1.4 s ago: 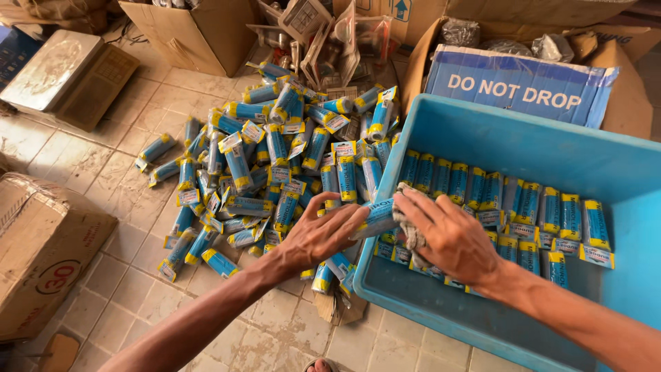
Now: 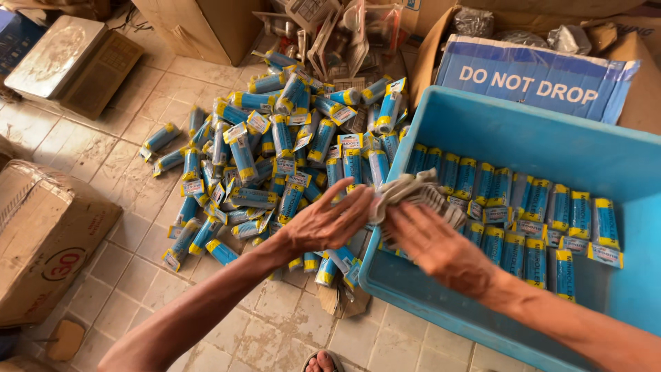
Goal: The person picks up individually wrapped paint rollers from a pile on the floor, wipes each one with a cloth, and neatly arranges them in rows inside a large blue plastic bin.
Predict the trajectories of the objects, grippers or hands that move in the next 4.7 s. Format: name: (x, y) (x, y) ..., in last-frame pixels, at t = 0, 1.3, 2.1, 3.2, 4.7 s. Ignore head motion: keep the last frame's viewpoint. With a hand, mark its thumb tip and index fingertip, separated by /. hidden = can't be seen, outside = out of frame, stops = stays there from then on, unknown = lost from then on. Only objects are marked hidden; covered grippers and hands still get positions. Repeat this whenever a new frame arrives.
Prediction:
striped wiping cloth: (415, 198) (435, 221) (358, 250) (369, 249) (369, 249)
wrapped blue paint roller: hidden (362, 197) (333, 212) (562, 291) hidden
left hand: (361, 211)/(377, 204) (324, 205)/(340, 197) (306, 231)/(312, 206) (559, 311)/(571, 271) (295, 221)/(298, 195)
right hand: (401, 241)/(382, 224) (449, 227)/(426, 211) (363, 253)/(355, 228) (553, 290)/(562, 293) (359, 229)/(343, 203)

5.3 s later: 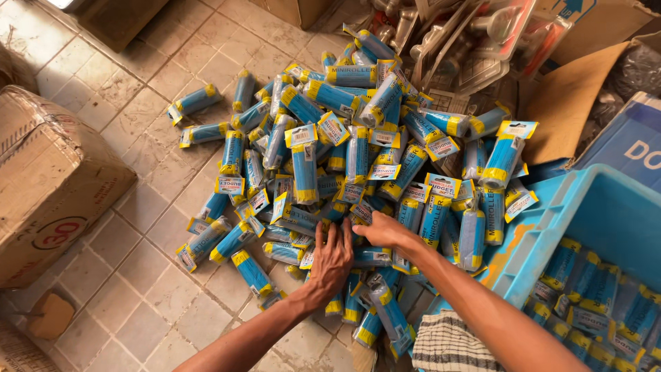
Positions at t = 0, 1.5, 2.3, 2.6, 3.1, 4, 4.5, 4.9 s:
striped wiping cloth: (454, 344) (440, 331) (576, 341) (549, 323) (556, 335) (539, 298) (581, 336) outside
wrapped blue paint roller: (370, 255) (510, 308) (532, 340) (541, 353) (539, 345) (536, 331) (516, 335) outside
left hand: (351, 244)/(347, 220) (441, 307)/(472, 303) outside/(498, 355) (502, 357)/(541, 352) (513, 352)/(554, 357) (471, 324)/(502, 325) (492, 348)/(528, 352) outside
right hand: (350, 229)/(376, 216) outside/(463, 368) outside/(548, 347) (555, 371)/(588, 340) outside/(547, 365) (548, 343)/(543, 311) (535, 349)/(539, 323) outside

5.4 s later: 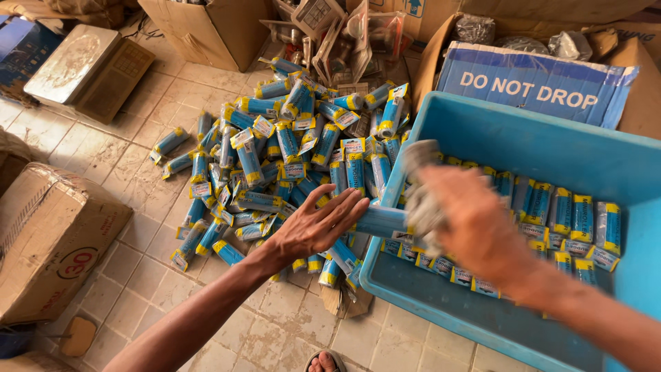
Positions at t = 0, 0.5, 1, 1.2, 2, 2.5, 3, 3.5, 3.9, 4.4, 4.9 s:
striped wiping cloth: (423, 196) (412, 208) (389, 206) (420, 204) (400, 211) (430, 212) (368, 250) (375, 244) stops
wrapped blue paint roller: (382, 220) (377, 217) (371, 214) (369, 212) (363, 215) (348, 205) (312, 200) (455, 211) (649, 284) (608, 296) (647, 280)
left hand: (348, 215)/(364, 201) (339, 211)/(353, 208) (340, 219)/(353, 216) (333, 206)/(353, 201) (336, 211)/(354, 206) (310, 204)/(327, 197) (269, 209)/(285, 191) (414, 211)/(431, 185) (619, 268)/(631, 234) (566, 304)/(597, 277) (590, 283)/(623, 269)
right hand: (430, 222)/(418, 170) (389, 231)/(363, 211) (377, 243)/(351, 222) (429, 228)/(411, 211) (410, 230)/(391, 220) (449, 223)/(428, 203) (354, 294)/(343, 241) (450, 234)/(452, 198) (602, 283)/(603, 279) (585, 316)/(592, 306) (610, 278)/(602, 284)

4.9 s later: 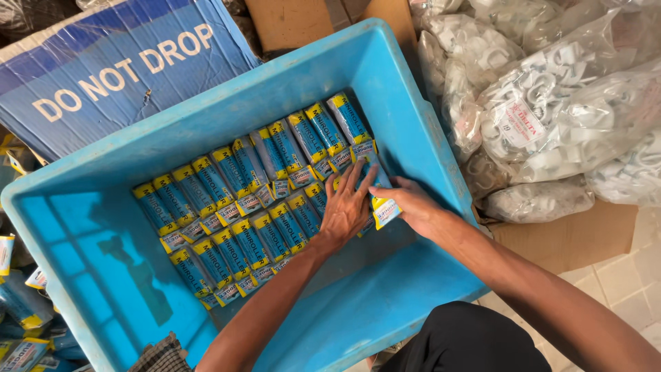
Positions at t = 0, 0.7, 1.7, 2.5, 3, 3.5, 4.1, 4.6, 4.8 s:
striped wiping cloth: (163, 356) (163, 356) (163, 356) (163, 356) (163, 356) (163, 356) (163, 356) (163, 356) outside
wrapped blue paint roller: (380, 191) (382, 175) (358, 213) stops
left hand: (366, 190)/(374, 165) (375, 187)/(370, 162) (270, 232)/(278, 233) outside outside outside outside outside outside
right hand: (368, 190)/(374, 182) (381, 191)/(380, 172) (322, 229)/(317, 197) outside outside outside outside outside outside

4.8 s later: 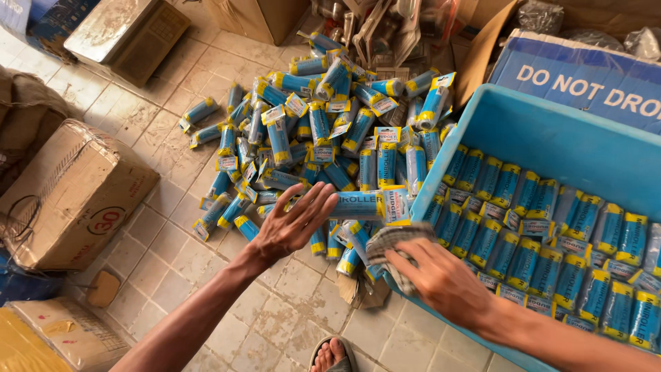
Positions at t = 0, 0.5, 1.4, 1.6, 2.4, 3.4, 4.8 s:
striped wiping cloth: (398, 251) (433, 202) (485, 204) (458, 193) (494, 250) (531, 214) (480, 208)
wrapped blue paint roller: (364, 205) (383, 202) (427, 195) (430, 199) (438, 211) (441, 204) (419, 201)
left hand: (321, 207)/(334, 196) (382, 225)/(391, 215) (378, 187)/(402, 182) (392, 204)/(409, 206) (390, 207)/(423, 209) (385, 207)/(408, 192) (393, 205)/(412, 202)
right hand: (419, 265)/(389, 251) (438, 247)/(407, 223) (494, 225)/(477, 200) (437, 245)/(415, 226) (481, 215)/(463, 196) (532, 186)/(551, 135) (453, 250)/(437, 231)

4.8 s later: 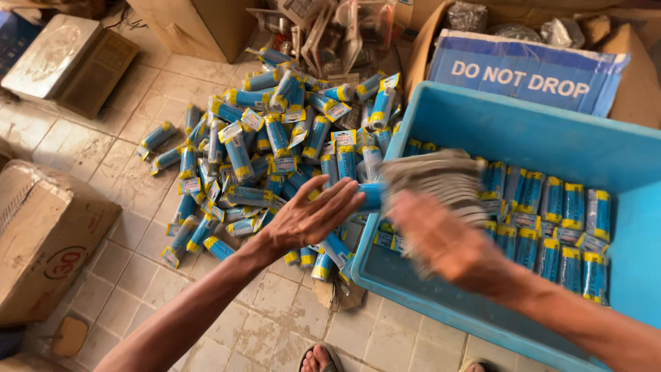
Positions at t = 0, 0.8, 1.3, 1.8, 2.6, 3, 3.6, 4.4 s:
striped wiping cloth: (436, 196) (435, 202) (443, 158) (412, 259) stops
wrapped blue paint roller: (370, 196) (344, 194) (292, 202) (325, 199) (512, 247) (447, 213) (416, 163) (409, 162)
left hand: (348, 204)/(364, 198) (300, 205)/(315, 192) (252, 223)/(261, 210) (286, 220)/(295, 200) (505, 217)/(517, 199) (427, 212)/(435, 185) (411, 199)/(413, 172) (303, 226)/(312, 224)
right hand: (407, 238)/(389, 223) (445, 214)/(443, 180) (452, 155)/(452, 132) (359, 288)/(346, 252) (493, 250)/(492, 240) (434, 210)/(443, 211) (418, 172)/(422, 165) (408, 237)/(400, 230)

